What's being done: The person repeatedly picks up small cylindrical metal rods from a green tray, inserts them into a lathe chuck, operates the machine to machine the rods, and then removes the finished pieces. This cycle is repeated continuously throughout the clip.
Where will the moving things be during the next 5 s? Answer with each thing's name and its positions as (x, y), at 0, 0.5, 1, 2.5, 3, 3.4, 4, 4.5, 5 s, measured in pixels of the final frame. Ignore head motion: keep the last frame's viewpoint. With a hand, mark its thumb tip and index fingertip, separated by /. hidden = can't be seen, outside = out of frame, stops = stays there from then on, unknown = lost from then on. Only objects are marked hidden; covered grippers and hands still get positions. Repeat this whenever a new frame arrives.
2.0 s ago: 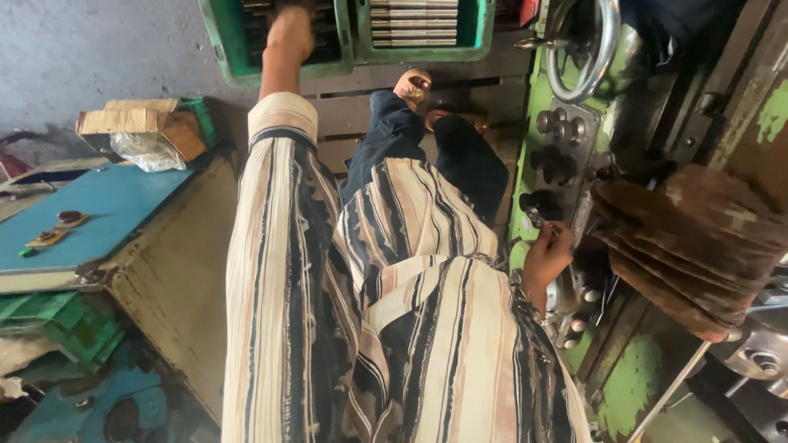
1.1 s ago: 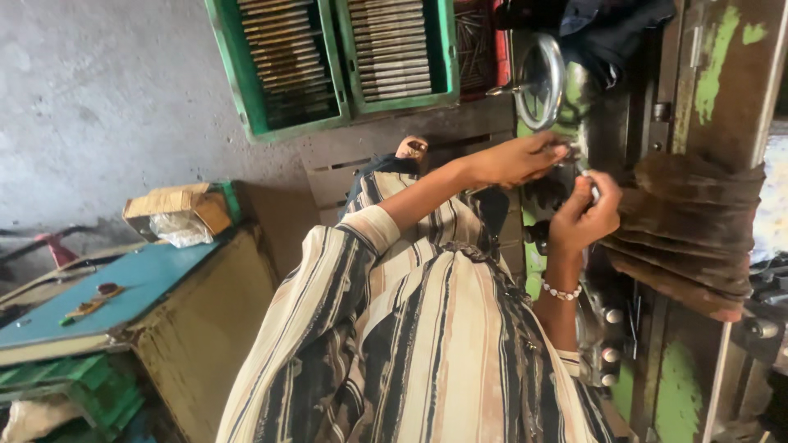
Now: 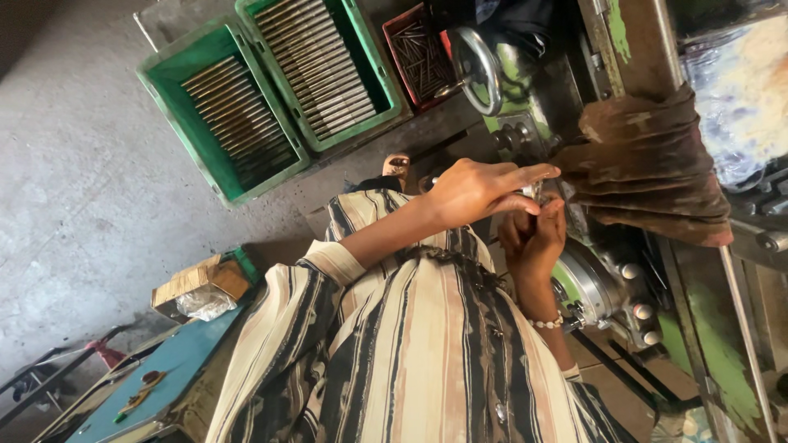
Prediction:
steel rod: (427, 183) (456, 163) hidden hidden hidden hidden (762, 93) (754, 92) (775, 84)
steel rod: hidden hidden hidden hidden hidden outside outside (756, 103) outside
metal driving dog clamp: (537, 191) (537, 172) (538, 148) (693, 134) outside outside outside outside outside
left hand: (533, 221)/(558, 169) (505, 251)/(528, 230) (506, 156)/(506, 151) (609, 162)/(577, 169) (657, 191)/(617, 192) (775, 206)/(718, 196) (736, 48)/(736, 41) (764, 41)/(761, 33) (745, 19)/(738, 19)
right hand: (561, 200)/(534, 205) (509, 230)/(500, 242) (541, 183)/(549, 180) (639, 167)/(637, 199) (684, 216)/(665, 209) (786, 231)/(743, 225) outside (774, 255)/(780, 265) (779, 250)/(786, 259)

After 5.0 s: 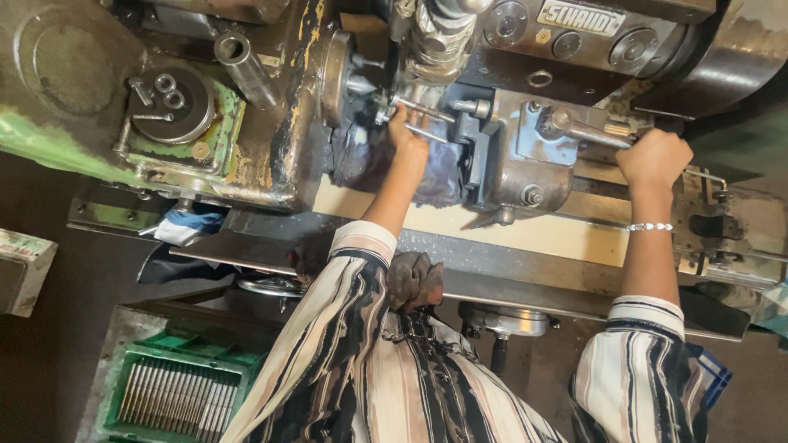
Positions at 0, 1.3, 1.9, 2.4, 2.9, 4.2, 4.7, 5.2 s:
steel rod: (425, 132) (413, 97) (418, 91) (419, 89) (419, 89) hidden hidden hidden
steel rod: (425, 111) (416, 110) (418, 107) (417, 124) (395, 157) (184, 442) outside (224, 411)
metal driving dog clamp: (383, 117) (378, 90) (383, 88) (383, 85) (383, 85) hidden hidden hidden
metal driving dog clamp: (394, 101) (367, 106) (371, 105) (368, 116) (362, 112) outside outside (311, 415)
left hand: (399, 97)/(400, 97) (385, 87)/(390, 89) (388, 87)/(395, 87) (376, 95)/(390, 91) (383, 108)/(384, 112) (316, 375)/(306, 379) (282, 366)/(303, 371) (275, 377)/(269, 356)
right hand: (630, 152)/(645, 152) (631, 150)/(649, 150) (617, 169)/(635, 172) (671, 194)/(687, 198) (500, 283)/(501, 264) (334, 356)/(332, 369) (290, 373)/(293, 375) (380, 349)/(384, 346)

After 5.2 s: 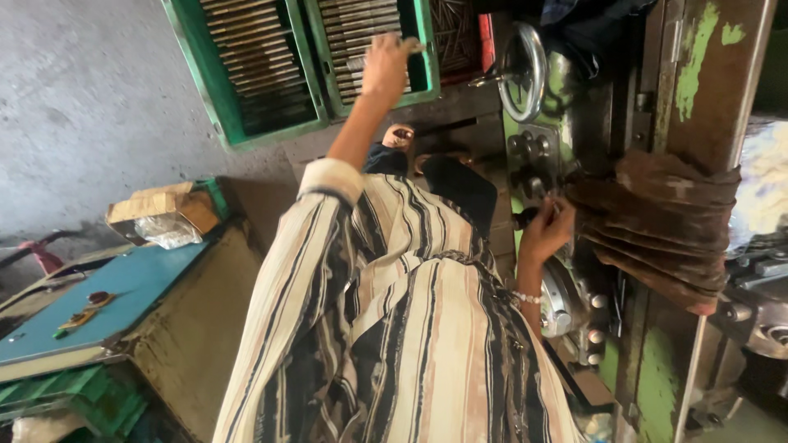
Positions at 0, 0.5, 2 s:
metal driving dog clamp: (550, 202) (528, 221) hidden
left hand: (392, 68)/(415, 44) (370, 55)/(381, 47) (310, 88)/(312, 74)
right hand: (547, 196)/(551, 197) (537, 221)/(541, 219) (535, 227)/(539, 224)

